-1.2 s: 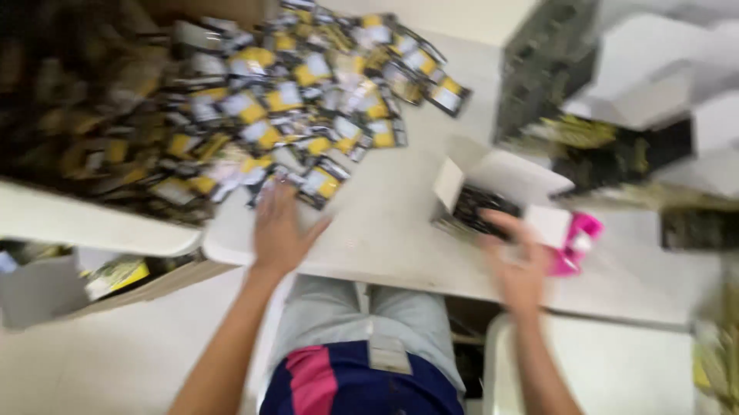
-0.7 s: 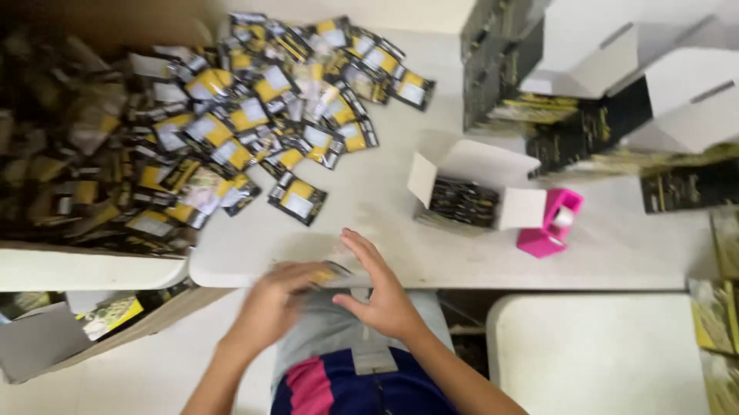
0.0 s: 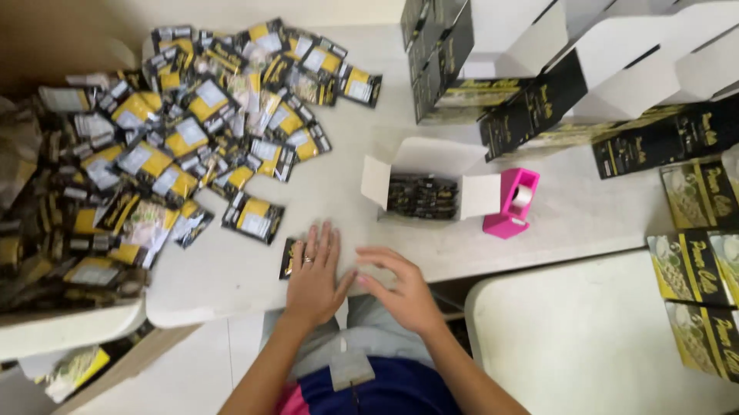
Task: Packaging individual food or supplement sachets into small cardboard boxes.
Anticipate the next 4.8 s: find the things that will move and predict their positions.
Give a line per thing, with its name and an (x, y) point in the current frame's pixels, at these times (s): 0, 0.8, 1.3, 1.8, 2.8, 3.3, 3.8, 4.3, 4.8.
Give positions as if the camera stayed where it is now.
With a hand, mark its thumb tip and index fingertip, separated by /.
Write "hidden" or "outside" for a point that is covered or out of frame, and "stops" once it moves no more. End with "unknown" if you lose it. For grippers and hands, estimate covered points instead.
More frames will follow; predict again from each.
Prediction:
open small cardboard box of sachets: (423, 194) (417, 190) (416, 190) (418, 188) (412, 189) stops
left hand: (350, 268)/(334, 228) (390, 229)/(400, 208) (389, 230)/(400, 211) (395, 230)/(402, 196) (390, 229)/(397, 203) (390, 228)/(398, 201) (389, 226)/(395, 193) (390, 230)/(394, 196) (404, 203)/(398, 179)
right hand: (365, 278)/(361, 255) (432, 227)/(432, 220) (431, 231)/(430, 218) (427, 231)/(430, 209) (425, 234)/(426, 204) (426, 231)/(427, 204) (425, 226)/(430, 194) (422, 225)/(426, 190) (414, 224)/(422, 191)

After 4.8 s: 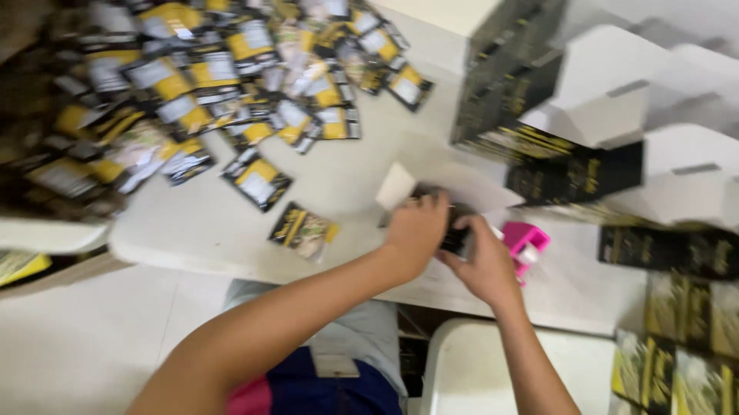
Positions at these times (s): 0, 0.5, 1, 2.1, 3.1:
open small cardboard box of sachets: (445, 219) (436, 225) (436, 225) (432, 208) (446, 230)
black and yellow sachet: (304, 232) (304, 232) (316, 256) hidden hidden
black and yellow sachet: (256, 180) (255, 170) (276, 250) hidden hidden
black and yellow sachet: (296, 124) (296, 124) (296, 124) (296, 124) (312, 193)
left hand: (432, 230)/(436, 204) (278, 202)/(285, 174) (268, 248)/(274, 214) (441, 212)/(436, 205) (295, 319)/(309, 278)
right hand: (437, 257)/(458, 228) (309, 274)/(306, 247) (323, 273)/(316, 231) (451, 213)/(445, 191) (307, 207)/(316, 175)

